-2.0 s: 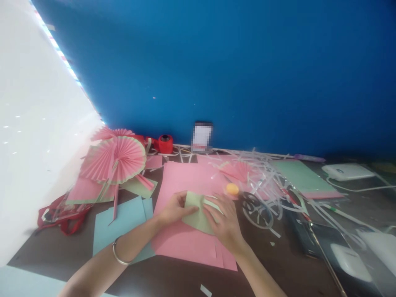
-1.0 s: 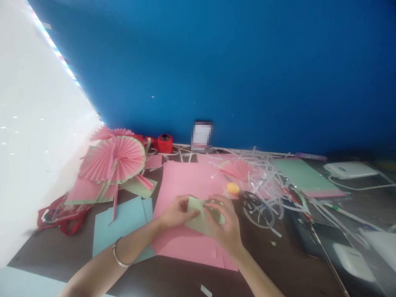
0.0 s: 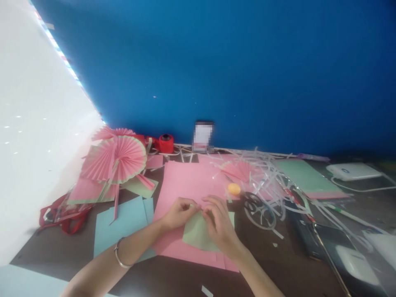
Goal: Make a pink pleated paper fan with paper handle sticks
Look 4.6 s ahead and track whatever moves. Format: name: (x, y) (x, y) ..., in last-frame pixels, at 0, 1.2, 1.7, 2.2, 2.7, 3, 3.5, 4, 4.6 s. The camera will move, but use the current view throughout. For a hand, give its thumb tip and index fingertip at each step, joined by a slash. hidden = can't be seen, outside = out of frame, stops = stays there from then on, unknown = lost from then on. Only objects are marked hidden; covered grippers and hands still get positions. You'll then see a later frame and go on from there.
light green paper sheet: (203, 231) (203, 228) (202, 226) (202, 226) (201, 223) (201, 220) (200, 224) (198, 222) (197, 216)
left hand: (202, 205)/(200, 217) (202, 208)/(204, 211) (201, 205)/(199, 213) (201, 204)/(199, 212) (198, 200)/(197, 207) (195, 195)/(194, 205) (198, 201)/(198, 209) (197, 198)/(193, 206) (194, 194)/(192, 202)

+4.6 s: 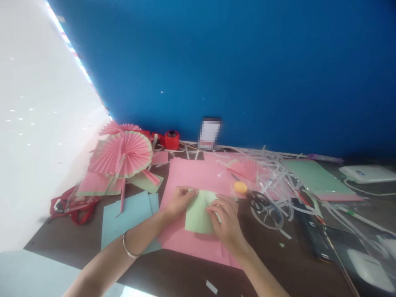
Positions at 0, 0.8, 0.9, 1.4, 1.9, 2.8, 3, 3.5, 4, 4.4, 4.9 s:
light green paper sheet: (203, 213) (203, 203) stops
left hand: (201, 190)/(198, 199) (192, 183)/(193, 191) (192, 183)/(193, 191) (192, 182)/(191, 191) (191, 182)/(190, 190) (190, 182)/(189, 190) stops
right hand: (211, 209)/(208, 211) (221, 199)/(223, 200) (221, 199)/(226, 198) (230, 195)/(227, 198) (236, 192)/(233, 191) (253, 188)/(251, 187) (254, 188)/(252, 190) (253, 189)/(251, 188) (248, 187)/(247, 185) (248, 190)/(244, 185) (250, 192)/(247, 186)

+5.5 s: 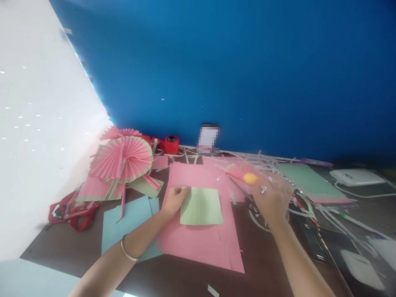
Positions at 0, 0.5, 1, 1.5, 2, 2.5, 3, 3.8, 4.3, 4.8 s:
light green paper sheet: (202, 206) (201, 206) (200, 207) (200, 206) (200, 207) (200, 207) (200, 206) (200, 210) (206, 199) (204, 201)
small yellow tape roll: (250, 178) (257, 140) (217, 154) stops
left hand: (191, 187)/(190, 195) (191, 186)/(191, 194) (191, 186)/(189, 194) (190, 186)/(191, 194) (191, 186)/(190, 195) (190, 186)/(191, 193) (191, 186)/(192, 193) (191, 188)/(192, 194) (191, 187)/(191, 188) (188, 186)/(183, 177)
right hand: (259, 181)/(254, 177) (263, 132)/(265, 136) (269, 127)/(272, 129) (261, 140)/(264, 140) (238, 141)/(240, 135) (239, 143)/(236, 139) (253, 133)/(243, 145) (205, 192)/(204, 194) (220, 196)/(219, 199) (217, 216)/(221, 195)

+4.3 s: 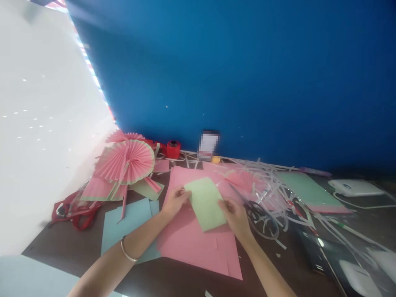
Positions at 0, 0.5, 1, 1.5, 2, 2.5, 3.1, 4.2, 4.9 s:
light green paper sheet: (206, 203) (204, 205) (202, 193) (203, 190) (199, 191) (194, 190) (187, 187) (189, 188) (208, 211)
left hand: (191, 190)/(192, 192) (188, 189)/(184, 181) (184, 188)/(185, 180) (190, 199)/(194, 190) (194, 210)/(200, 200) (195, 205)/(194, 194) (190, 203)/(188, 192) (190, 203)/(188, 192) (199, 221)/(199, 218)
right hand: (220, 201)/(219, 203) (217, 220)/(220, 200) (227, 211)/(222, 206) (206, 213)/(208, 198) (212, 212)/(201, 202) (206, 214)/(199, 207) (206, 214)/(200, 209) (208, 214)/(201, 210) (225, 201)/(224, 194)

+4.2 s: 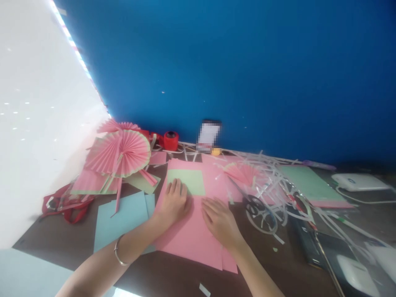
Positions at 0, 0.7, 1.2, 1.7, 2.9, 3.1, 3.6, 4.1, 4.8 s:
light green paper sheet: (186, 181) (205, 205) (204, 204) (198, 196) (203, 192) stops
left hand: (187, 197)/(185, 185) (196, 215)/(195, 212) (189, 188)/(191, 188) (181, 180)/(182, 180) (189, 201)/(191, 204) (189, 200)/(188, 204) stops
right hand: (205, 209)/(198, 204) (224, 195)/(222, 187) (223, 198)/(224, 191) (211, 215)/(208, 204) (212, 205)/(211, 209) (211, 204)/(213, 209) (210, 201)/(216, 209) stops

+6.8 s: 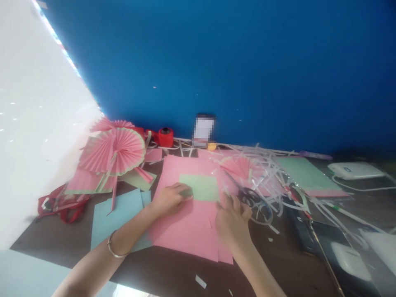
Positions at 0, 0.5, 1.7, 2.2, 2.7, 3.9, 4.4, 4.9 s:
light green paper sheet: (199, 187) (200, 188) (198, 186) (203, 178) (200, 177) (199, 180) (200, 187) (200, 188)
left hand: (184, 199)/(193, 199) (191, 195)/(192, 191) (182, 195)/(181, 179) (182, 184)/(175, 166) (181, 183)/(177, 169) (179, 187)/(183, 188) (184, 197)/(189, 196) (186, 193)/(183, 195)
right hand: (225, 213)/(216, 210) (225, 212)/(216, 210) (214, 196)/(218, 199) (219, 192)/(223, 194) (223, 190)/(226, 186) (218, 197)/(217, 196) (203, 202)/(200, 205) (204, 198)/(207, 203)

